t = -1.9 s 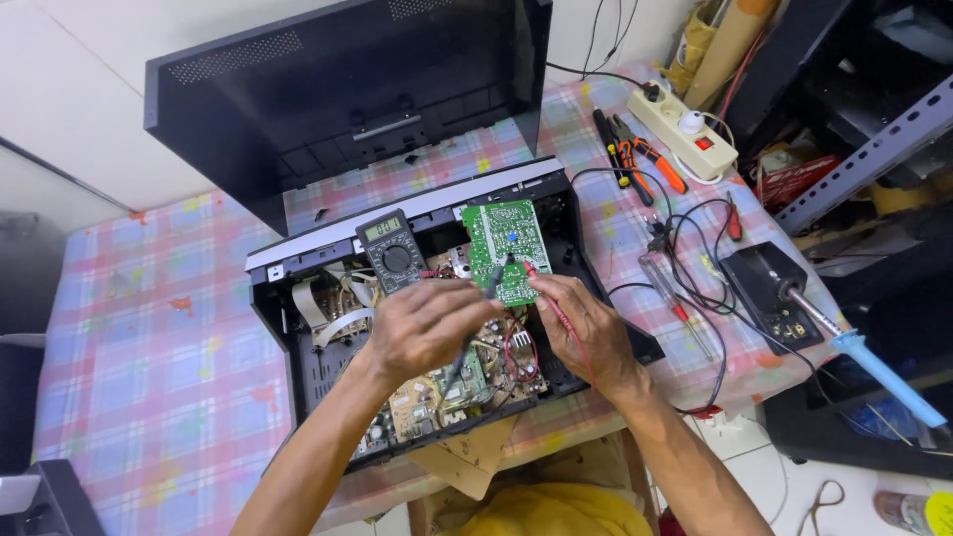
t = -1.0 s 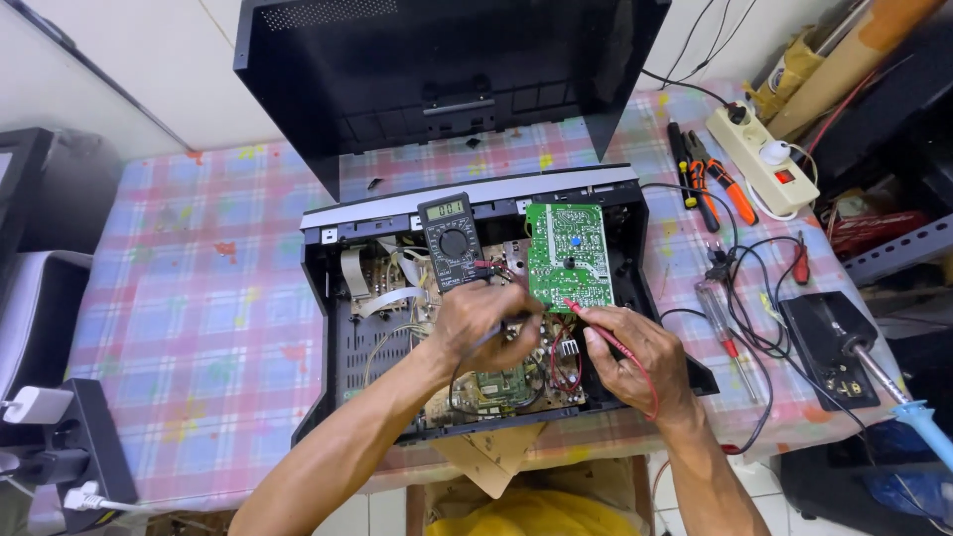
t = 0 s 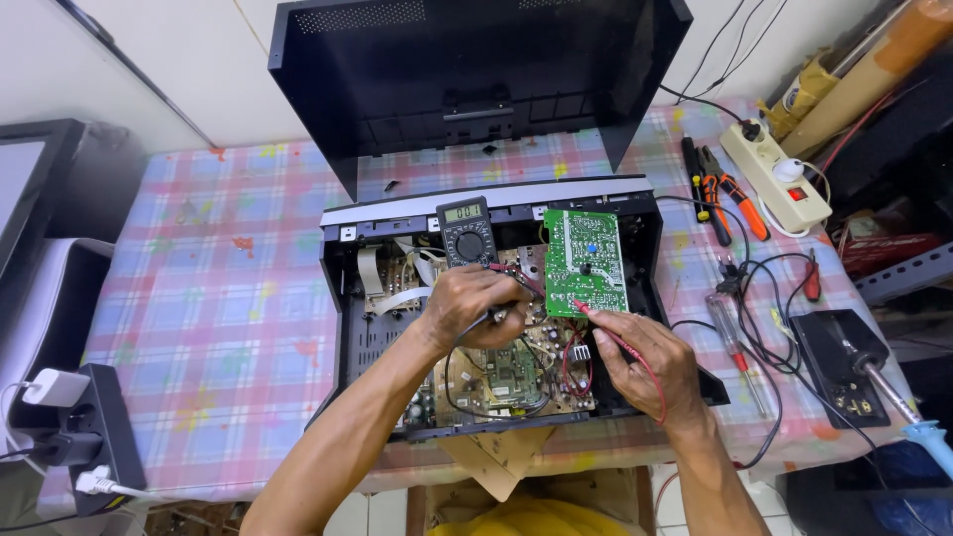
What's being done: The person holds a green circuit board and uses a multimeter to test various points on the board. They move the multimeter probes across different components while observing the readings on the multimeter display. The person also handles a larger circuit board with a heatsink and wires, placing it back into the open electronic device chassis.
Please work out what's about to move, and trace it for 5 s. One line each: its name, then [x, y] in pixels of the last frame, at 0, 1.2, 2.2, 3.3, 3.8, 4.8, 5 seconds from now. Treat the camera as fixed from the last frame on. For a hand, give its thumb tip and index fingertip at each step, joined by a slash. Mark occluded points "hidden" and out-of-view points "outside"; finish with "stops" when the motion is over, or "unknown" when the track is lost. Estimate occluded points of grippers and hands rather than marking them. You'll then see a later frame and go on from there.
black multimeter probe: [488, 314] [433, 258] [495, 296] [461, 260] [464, 260] [468, 266] [497, 294]
left hand: [524, 308]/[518, 309] [438, 259]/[460, 242] [516, 294]/[528, 297] [480, 260]/[461, 242] [479, 257]/[468, 237] [485, 250]/[492, 243] [513, 287]/[521, 271]

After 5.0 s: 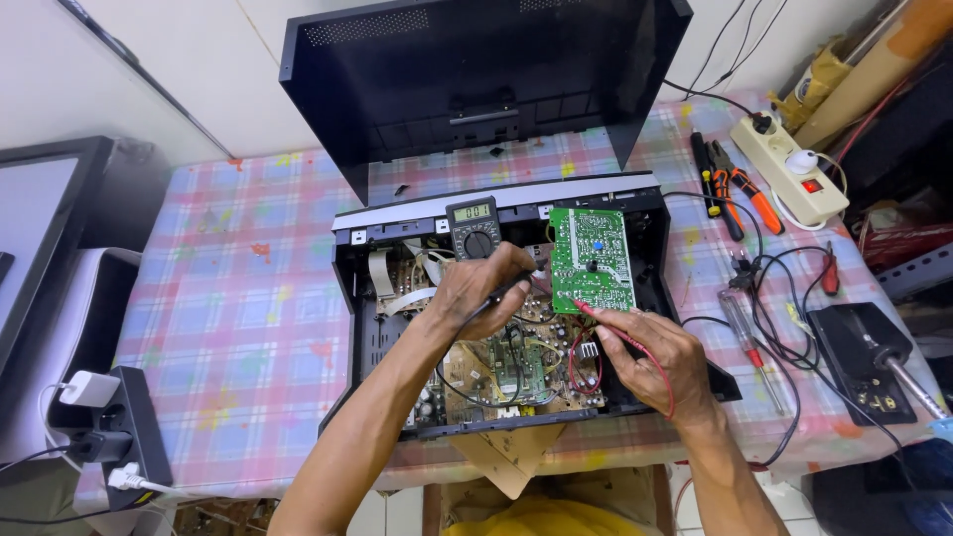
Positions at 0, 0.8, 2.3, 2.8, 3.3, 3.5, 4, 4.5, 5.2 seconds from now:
black multimeter probe: [503, 290] [507, 323] stops
left hand: [519, 283]/[527, 267] [532, 316]/[538, 311] stops

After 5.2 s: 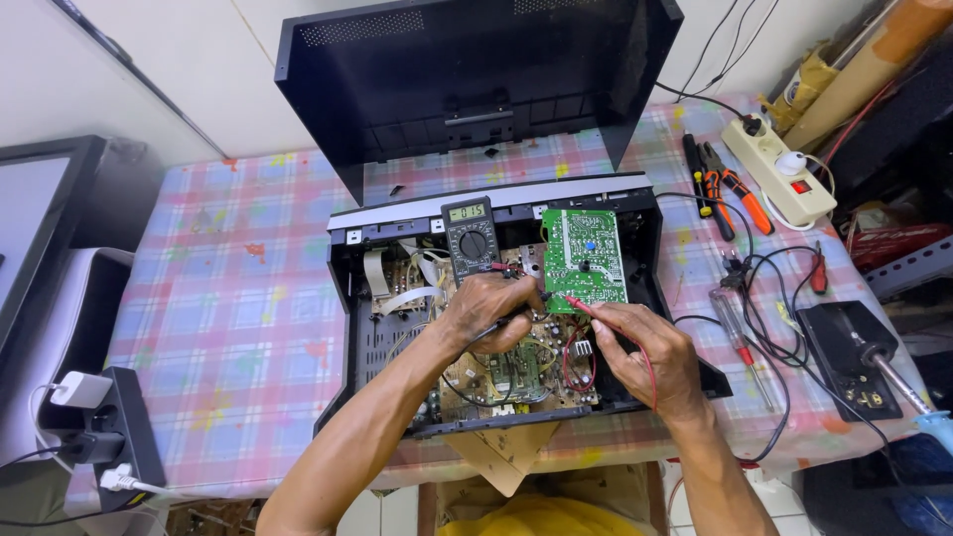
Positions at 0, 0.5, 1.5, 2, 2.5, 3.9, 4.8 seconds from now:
black multimeter probe: [499, 323] [498, 323] [498, 326] [496, 316] [511, 329] [521, 324] [515, 334]
left hand: [526, 316]/[532, 311] [525, 315]/[531, 310] [526, 318]/[533, 313] [521, 308]/[529, 304] [549, 320]/[529, 309] stops
right hand: [597, 323]/[590, 317] [596, 322]/[588, 318] [598, 323]/[592, 316] [595, 317]/[592, 306] [597, 321]/[595, 304] [601, 307]/[594, 293] [598, 316]/[591, 308]

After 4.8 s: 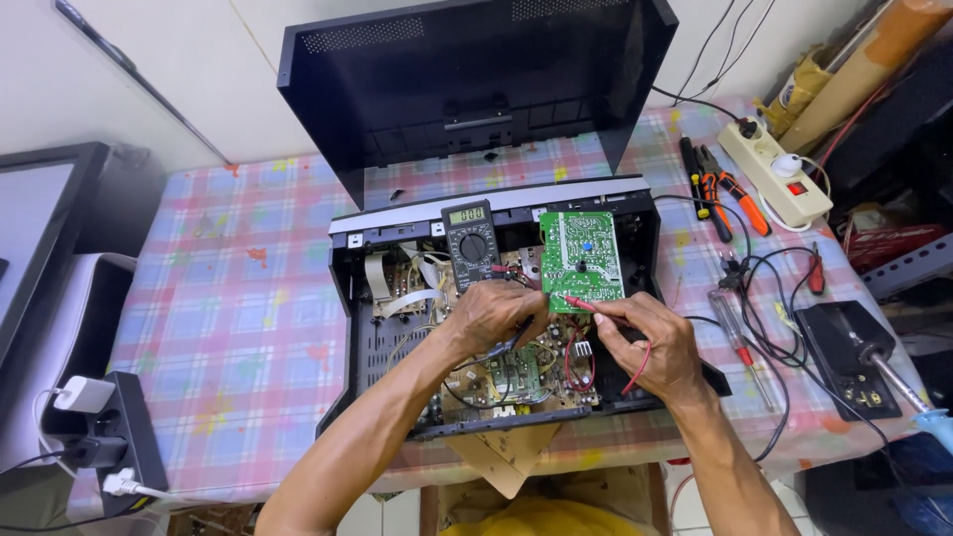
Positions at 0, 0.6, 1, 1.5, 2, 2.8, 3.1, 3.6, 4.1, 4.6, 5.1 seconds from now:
green circuit board: [581, 262] [581, 262] [581, 262] [581, 262] [577, 264] [571, 277] [573, 274] [585, 266] [660, 254] [715, 257] [720, 257]
red multimeter probe: [594, 308] [597, 310] [597, 309] [647, 263] [624, 283] hidden hidden [639, 281] hidden hidden hidden
black multimeter probe: [515, 337] [523, 341] [526, 342] [523, 337] [511, 333] [503, 313] [505, 312] [504, 310] [502, 301] stops
left hand: [545, 319]/[527, 328] [538, 323]/[538, 326] [542, 326]/[537, 329] [533, 321]/[527, 330] [539, 323]/[527, 328] [527, 291]/[524, 285] [527, 293]/[527, 287] [535, 286]/[539, 277] [529, 284]/[541, 260] [536, 291]/[546, 264] [534, 290]/[545, 264]
right hand: [598, 317]/[591, 310] [600, 318]/[593, 309] [602, 316]/[595, 309] [649, 292]/[634, 275] [607, 302]/[608, 282] [600, 325]/[609, 306] [607, 321]/[612, 303] [627, 314]/[624, 286] [741, 290]/[713, 275] [768, 301]/[731, 281] [765, 303]/[730, 286]

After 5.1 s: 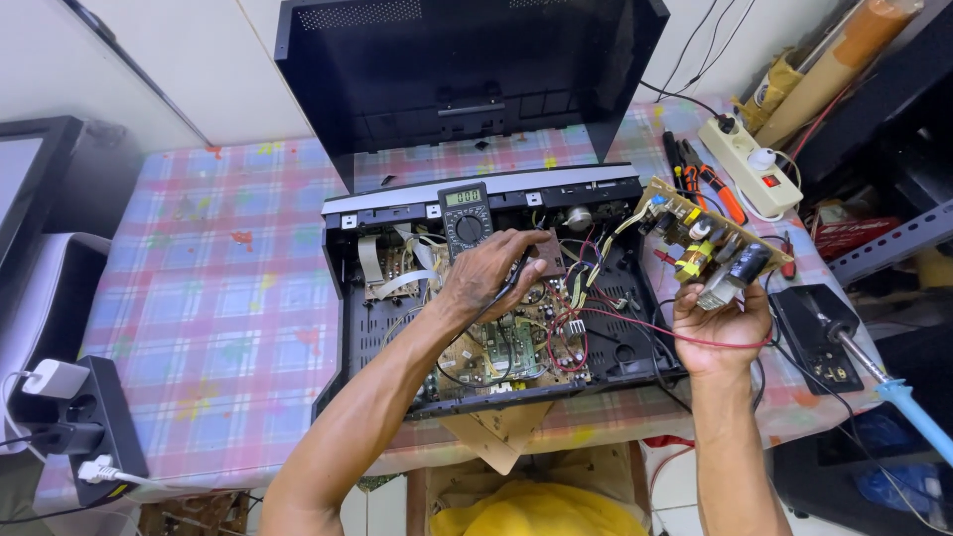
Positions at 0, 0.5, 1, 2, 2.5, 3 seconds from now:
green circuit board: [712, 235] [711, 269] [718, 276] [629, 321] [632, 335] [644, 343]
red multimeter probe: hidden hidden hidden [681, 333] [683, 340] [693, 349]
black multimeter probe: [514, 274] [519, 275] [517, 273] [532, 321] [544, 328] [545, 328]
left hand: [539, 263]/[549, 238] [545, 266]/[553, 243] [544, 265]/[547, 237] [566, 311]/[576, 295] [570, 324]/[583, 309] [570, 321]/[590, 301]
right hand: [752, 279]/[720, 264] [757, 286]/[722, 277] [757, 285]/[723, 285] [677, 392]/[672, 346] [673, 409]/[675, 360] [677, 416]/[683, 372]

